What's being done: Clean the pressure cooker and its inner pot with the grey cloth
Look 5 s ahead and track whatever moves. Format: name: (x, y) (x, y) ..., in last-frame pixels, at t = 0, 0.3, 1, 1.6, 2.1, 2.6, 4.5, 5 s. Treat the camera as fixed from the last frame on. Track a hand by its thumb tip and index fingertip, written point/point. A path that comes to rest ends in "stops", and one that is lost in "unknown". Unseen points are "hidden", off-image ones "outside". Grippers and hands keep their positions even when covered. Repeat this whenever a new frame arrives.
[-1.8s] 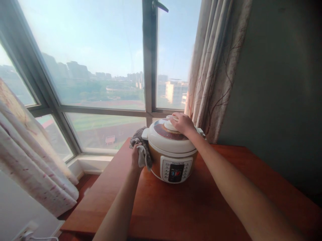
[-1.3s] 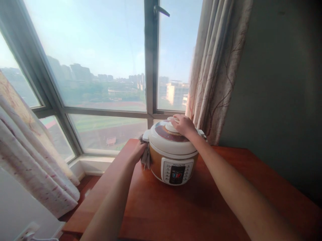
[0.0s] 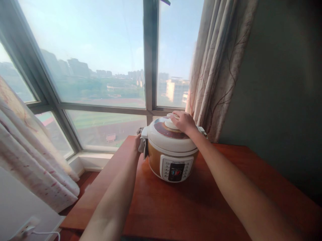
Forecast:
grey cloth: hidden hidden (150, 171) (159, 132) (147, 128) (142, 138) stops
white and brown pressure cooker lid: (172, 133) (172, 133) (172, 133) (172, 133) (172, 133) (174, 133) (242, 173) (239, 185)
right hand: (170, 116)/(171, 114) (170, 116)/(172, 114) (170, 116)/(172, 114) (176, 111)/(173, 116) (176, 112)/(173, 116) (170, 115)/(171, 115) (237, 153)/(242, 152) (230, 165)/(234, 162)

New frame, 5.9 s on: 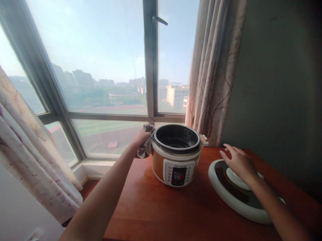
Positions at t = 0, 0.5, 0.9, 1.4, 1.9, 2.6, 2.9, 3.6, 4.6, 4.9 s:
grey cloth: (146, 142) (143, 143) (154, 135) (155, 129) (158, 123) (158, 118) (155, 103) (136, 164) (145, 176) (143, 174)
black-lined inner pot: (177, 137) (177, 137) (177, 137) (177, 134) (177, 127) (177, 125) (180, 114) (185, 187) (181, 194) (182, 191)
gold and white pressure cooker body: (176, 165) (176, 165) (176, 165) (176, 160) (176, 150) (179, 141) stops
left hand: (150, 134)/(150, 134) (147, 133)/(147, 134) (161, 133)/(158, 129) (158, 130)/(158, 126) (162, 125)/(162, 120) (162, 120)/(160, 115) (160, 103)/(158, 100) (146, 166)/(142, 158) (153, 174)/(154, 169) (150, 166)/(147, 165)
right hand: (222, 152)/(224, 146) (195, 137)/(196, 138) (198, 138)/(196, 141) (195, 135)/(195, 137) (194, 128)/(194, 131) unknown

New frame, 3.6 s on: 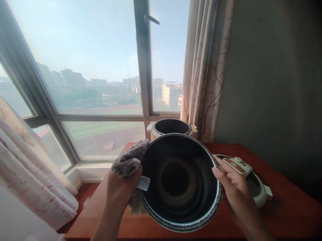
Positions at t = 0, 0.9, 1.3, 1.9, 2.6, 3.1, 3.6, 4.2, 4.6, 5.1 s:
grey cloth: (131, 164) (141, 175) (138, 174) (160, 166) (170, 191) (179, 216) (180, 189) (183, 167) (176, 175) (183, 193)
black-lined inner pot: (179, 182) (176, 189) (177, 186) stops
left hand: (141, 165)/(137, 158) (149, 173)/(150, 169) (146, 165)/(143, 165) (160, 151)/(158, 150) unknown
right hand: (212, 166)/(209, 156) (204, 181)/(200, 173) (203, 178)/(200, 172) (203, 178)/(199, 170) (203, 178)/(201, 171) (203, 178)/(203, 171) (204, 178)/(204, 164) (190, 157)/(187, 150) (192, 168)/(187, 162) (207, 192)/(198, 190)

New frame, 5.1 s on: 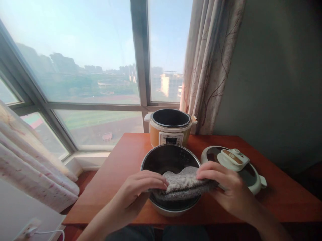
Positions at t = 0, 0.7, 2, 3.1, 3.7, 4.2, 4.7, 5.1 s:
grey cloth: (181, 185) (183, 209) (178, 170) (170, 158) (184, 183) (188, 209) (176, 205) (180, 203)
right hand: (206, 184)/(197, 182) (216, 218)/(201, 205) (180, 154)/(178, 138) (193, 145)/(186, 141) (212, 179)/(204, 167) (225, 199)/(214, 183) outside/(162, 209) (176, 234)/(173, 206)

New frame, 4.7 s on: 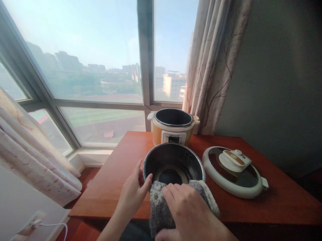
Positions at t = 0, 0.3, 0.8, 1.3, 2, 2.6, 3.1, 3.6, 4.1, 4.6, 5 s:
grey cloth: (179, 201) (182, 200) (190, 201) (179, 200) (191, 199) (186, 197) (193, 195) (188, 196) (185, 200) (191, 197) (190, 198)
black-lined inner pot: (174, 173) (174, 175) (174, 178) (175, 175) (172, 180) (175, 174) (173, 178) (173, 175) (176, 176) (175, 178) (173, 176)
left hand: (152, 174)/(146, 161) (149, 172)/(154, 160) (153, 162)/(153, 154) (154, 178)/(145, 165) (150, 172)/(156, 160) (160, 202)/(169, 204) (148, 184)/(151, 192) (153, 204)/(168, 195) (155, 195)/(165, 200) (145, 179)/(149, 189) (153, 196)/(163, 195)
right hand: outside/(164, 204) (177, 229)/(175, 202) (193, 221)/(191, 204) (161, 219)/(161, 195) (197, 219)/(192, 203) (176, 217)/(178, 200) (197, 213)/(189, 197) (185, 217)/(180, 198) (174, 221)/(171, 198) (196, 219)/(188, 203) (189, 220)/(185, 205)

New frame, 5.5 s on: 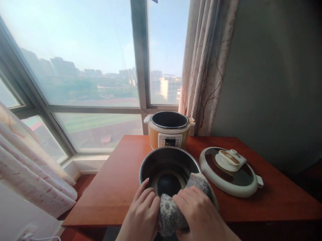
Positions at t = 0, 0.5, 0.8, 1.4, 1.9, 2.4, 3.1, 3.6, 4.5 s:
grey cloth: (182, 202) (189, 199) (187, 197) (181, 200) (186, 198) (184, 200) (190, 199) (190, 201) (190, 197)
left hand: (155, 209)/(162, 213) (146, 180)/(149, 184) (146, 181)/(154, 179) (159, 197)/(162, 201) (146, 181)/(147, 191) (152, 198)/(161, 201) (148, 184)/(149, 200) (145, 190)/(152, 201) (151, 189)/(155, 199)
right hand: (178, 229)/(175, 211) (196, 217)/(189, 204) (190, 217)/(184, 203) (171, 220)/(171, 202) (195, 213)/(185, 202) (180, 217)/(179, 203) (201, 217)/(189, 205) (194, 222)/(189, 207) (198, 212)/(188, 198)

